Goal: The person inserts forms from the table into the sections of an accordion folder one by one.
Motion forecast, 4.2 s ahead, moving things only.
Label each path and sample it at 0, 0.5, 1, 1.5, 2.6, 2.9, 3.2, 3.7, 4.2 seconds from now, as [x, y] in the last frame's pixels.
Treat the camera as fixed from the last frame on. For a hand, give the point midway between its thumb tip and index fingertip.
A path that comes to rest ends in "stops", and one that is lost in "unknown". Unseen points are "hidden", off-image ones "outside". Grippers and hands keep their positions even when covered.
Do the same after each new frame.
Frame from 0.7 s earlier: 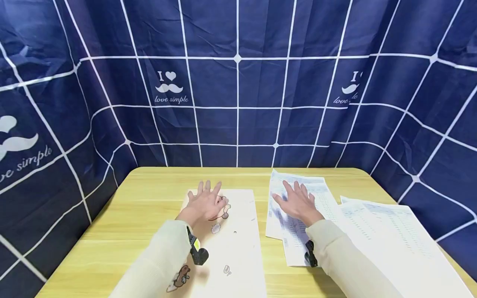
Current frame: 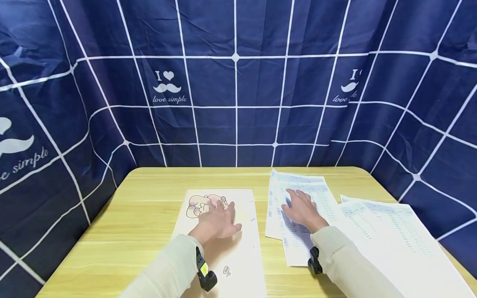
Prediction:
peach accordion folder with cartoon cover: [218, 245] [218, 245] [218, 245] [209, 238] [209, 235] [209, 235] [210, 234] [210, 232] [209, 229]
left hand: [243, 215] [252, 229] [254, 232] [254, 230] [256, 228] [258, 230] [257, 230] [259, 232] [252, 221]
right hand: [294, 198] [299, 200] [302, 201] [305, 202] [316, 203] [320, 203] [325, 203] [338, 206] [343, 211]

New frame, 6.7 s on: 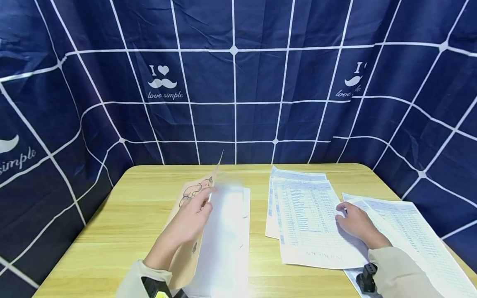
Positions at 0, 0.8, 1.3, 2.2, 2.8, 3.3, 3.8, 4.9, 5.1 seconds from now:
printed paper form: [311, 219] [310, 218] [311, 215] [304, 209] [295, 215] [291, 217] [284, 218] stops
left hand: [221, 194] [206, 187] stops
right hand: [347, 215] [346, 211] [347, 207] [342, 200] [333, 203] [328, 204] [321, 203] stops

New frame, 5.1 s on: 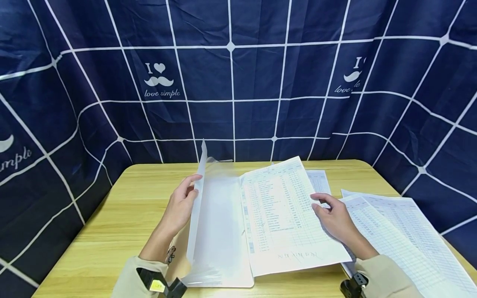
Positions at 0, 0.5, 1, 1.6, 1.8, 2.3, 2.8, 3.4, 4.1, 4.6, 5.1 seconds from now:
printed paper form: [282, 215] [282, 216] [280, 218] [277, 218] [275, 218] [272, 218] [269, 218] [262, 218] [257, 219] stops
right hand: [321, 200] [321, 200] [318, 201] [314, 202] [313, 202] [309, 202] [305, 202] [298, 202] [292, 203] stops

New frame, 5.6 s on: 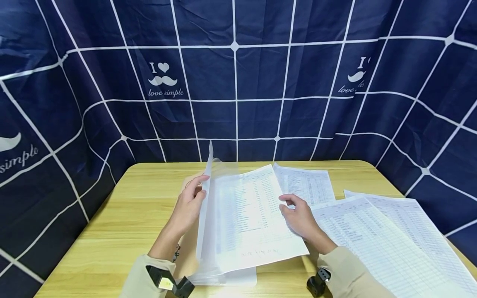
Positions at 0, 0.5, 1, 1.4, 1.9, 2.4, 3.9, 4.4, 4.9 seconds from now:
printed paper form: [253, 218] [247, 218] [240, 219] [235, 221] [230, 221] [226, 222] [220, 225] stops
right hand: [287, 203] [281, 204] [274, 206] [267, 208] [265, 209] [260, 209] [247, 213] stops

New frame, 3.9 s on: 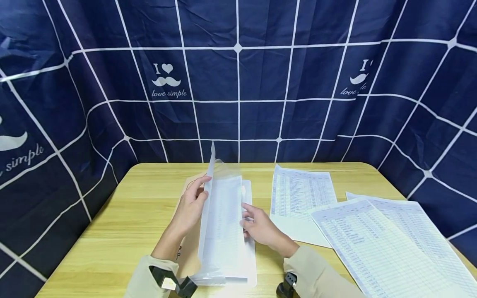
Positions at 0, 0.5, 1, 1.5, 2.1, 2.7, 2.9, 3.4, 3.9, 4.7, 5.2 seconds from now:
right hand: [249, 214] [245, 214] [247, 214] [261, 213] [290, 214] [322, 214] [331, 215] [356, 217] [372, 218] [411, 227] [408, 232]

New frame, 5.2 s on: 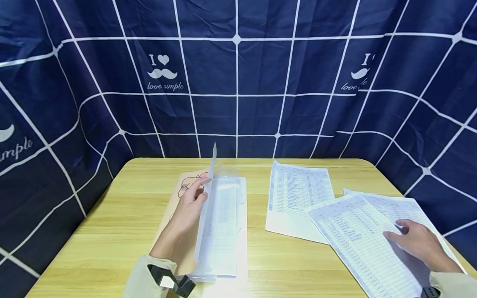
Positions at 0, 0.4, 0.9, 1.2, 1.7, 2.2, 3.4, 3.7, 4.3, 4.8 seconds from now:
printed paper form: [372, 243] [368, 244] [362, 244] [356, 243] [348, 238] [340, 229] [318, 216] [310, 215] [296, 215] [287, 216]
right hand: [404, 228] [402, 231] [406, 230] [399, 228] [387, 223] [379, 217] [355, 205] [347, 202] [332, 199] [322, 197]

